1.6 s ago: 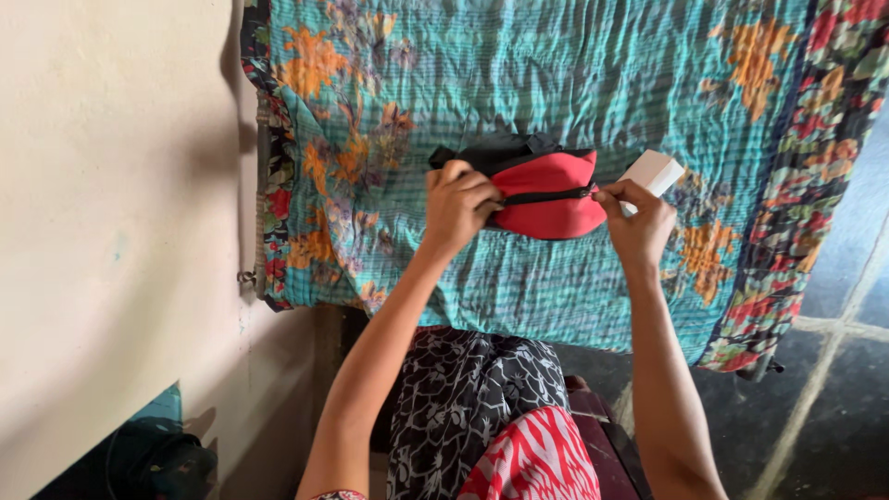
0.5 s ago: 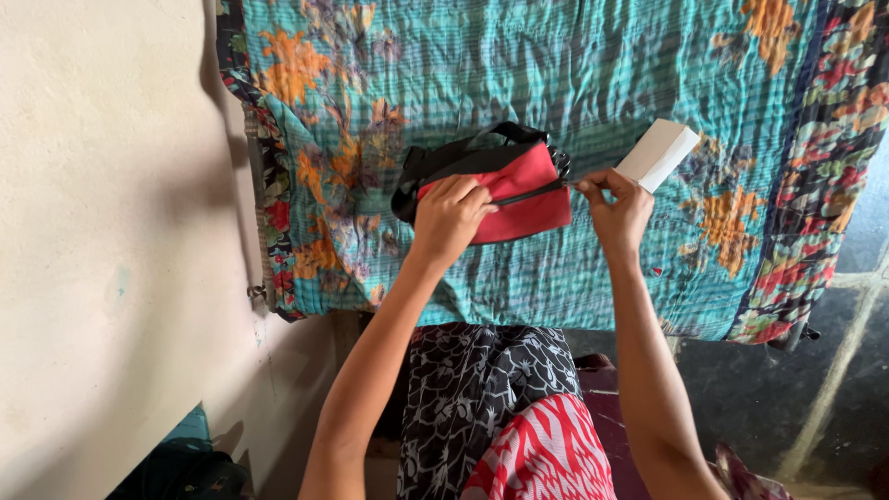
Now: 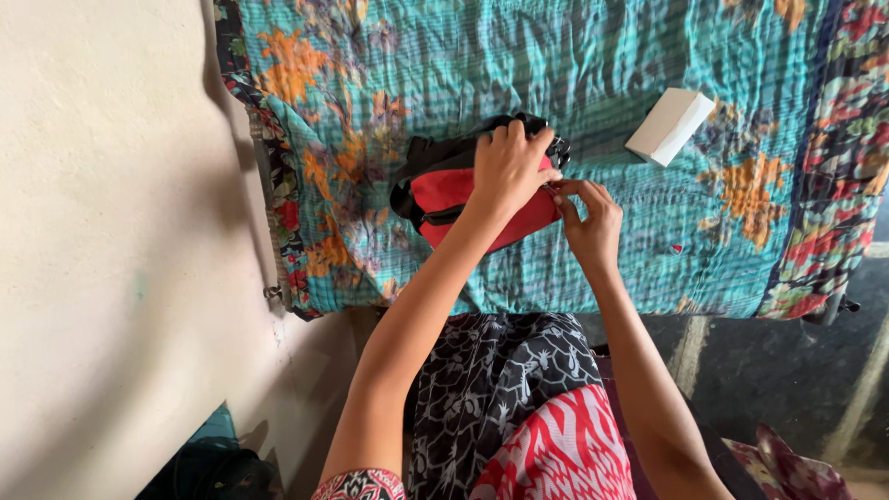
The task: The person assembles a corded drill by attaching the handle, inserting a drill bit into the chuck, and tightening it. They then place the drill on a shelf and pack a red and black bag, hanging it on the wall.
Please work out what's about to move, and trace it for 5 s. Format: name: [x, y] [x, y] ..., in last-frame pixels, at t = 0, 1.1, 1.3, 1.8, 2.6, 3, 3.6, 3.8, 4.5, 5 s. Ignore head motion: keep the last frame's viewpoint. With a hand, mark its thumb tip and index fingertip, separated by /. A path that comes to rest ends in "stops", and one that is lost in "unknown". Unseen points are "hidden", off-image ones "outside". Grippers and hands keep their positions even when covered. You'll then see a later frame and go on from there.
red and black bag: [479, 192] [493, 175] [486, 169] [483, 174] [486, 181] [488, 170] [485, 173] [486, 172] [479, 167] [482, 162]
small white box: [670, 126] [670, 126] [673, 119] [574, 158] hidden hidden hidden hidden hidden hidden
left hand: [551, 169]/[542, 141] [506, 173]/[519, 159] [493, 204]/[515, 149] [482, 188]/[508, 147] [470, 179]/[497, 161] [465, 200]/[464, 168] [467, 200]/[468, 169] [466, 192]/[472, 172] [492, 191]/[479, 176] [491, 184]/[484, 170]
right hand: [559, 199]/[562, 193] [628, 151]/[661, 140] [646, 131]/[677, 132] [577, 189]/[572, 148] [503, 191]/[503, 190] [484, 197]/[494, 170] [486, 196]/[478, 178] [477, 196]/[489, 183] [503, 177]/[507, 169] [509, 174]/[510, 167]

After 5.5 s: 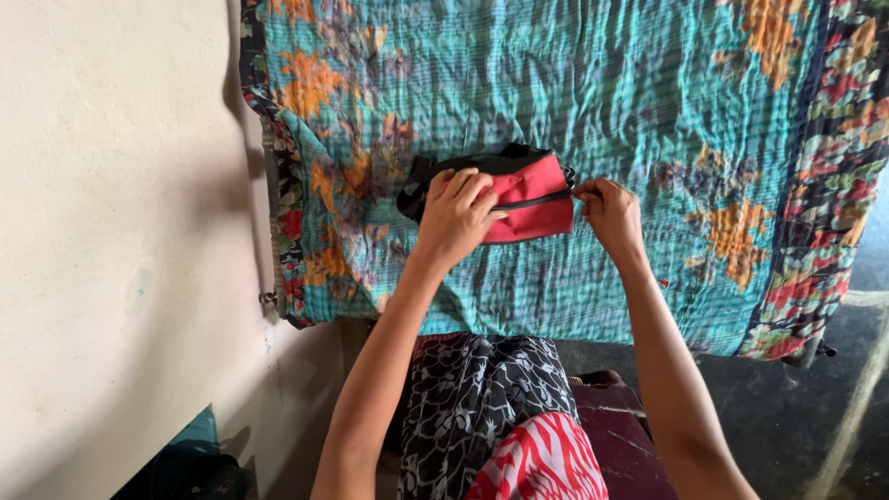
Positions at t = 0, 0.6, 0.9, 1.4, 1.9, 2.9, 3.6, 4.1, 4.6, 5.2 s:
red and black bag: [500, 196] [478, 210] [474, 201] [490, 218] [475, 298] [389, 469] hidden hidden outside hidden
left hand: [505, 220]/[495, 197] [545, 199]/[542, 191] [532, 245]/[516, 195] [385, 212]/[393, 207] [442, 298]/[432, 255] outside unknown
right hand: [587, 193]/[580, 192] [568, 193]/[565, 190] [558, 182]/[561, 177] [556, 193]/[554, 185] [517, 326]/[532, 273] outside unknown

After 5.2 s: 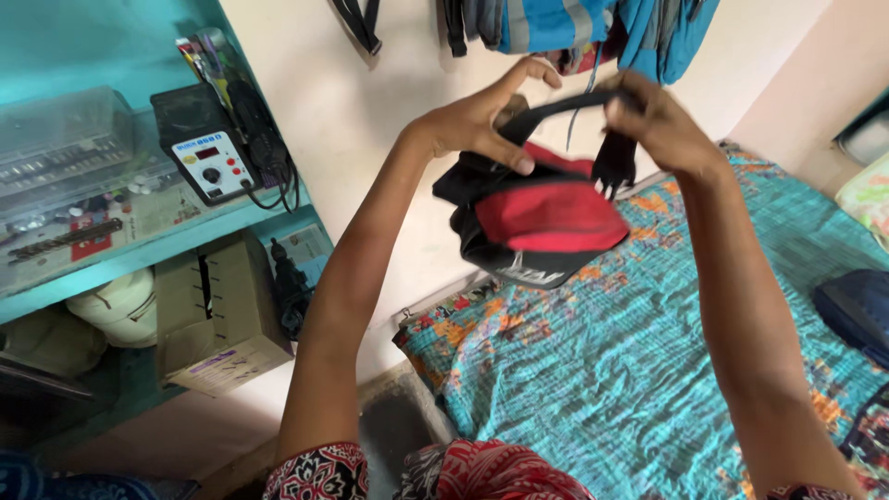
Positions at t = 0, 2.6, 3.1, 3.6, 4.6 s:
red and black bag: [542, 222] outside outside outside hidden
right hand: [605, 111]/[599, 98] outside outside outside [181, 58]/outside

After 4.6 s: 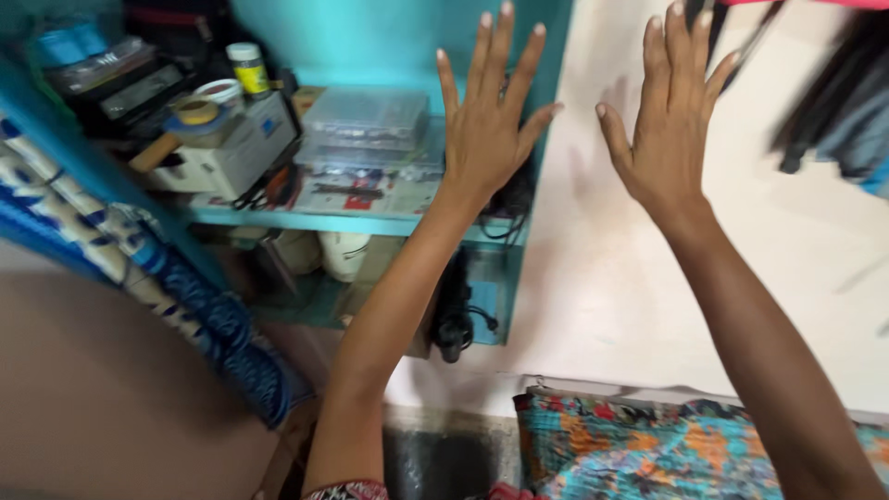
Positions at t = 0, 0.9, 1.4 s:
left hand: [564, 107]/[540, 31] [298, 150]/[251, 106] [270, 164]/[226, 130]
right hand: [597, 107]/[658, 25] [360, 137]/[372, 79] [337, 148]/[346, 101]

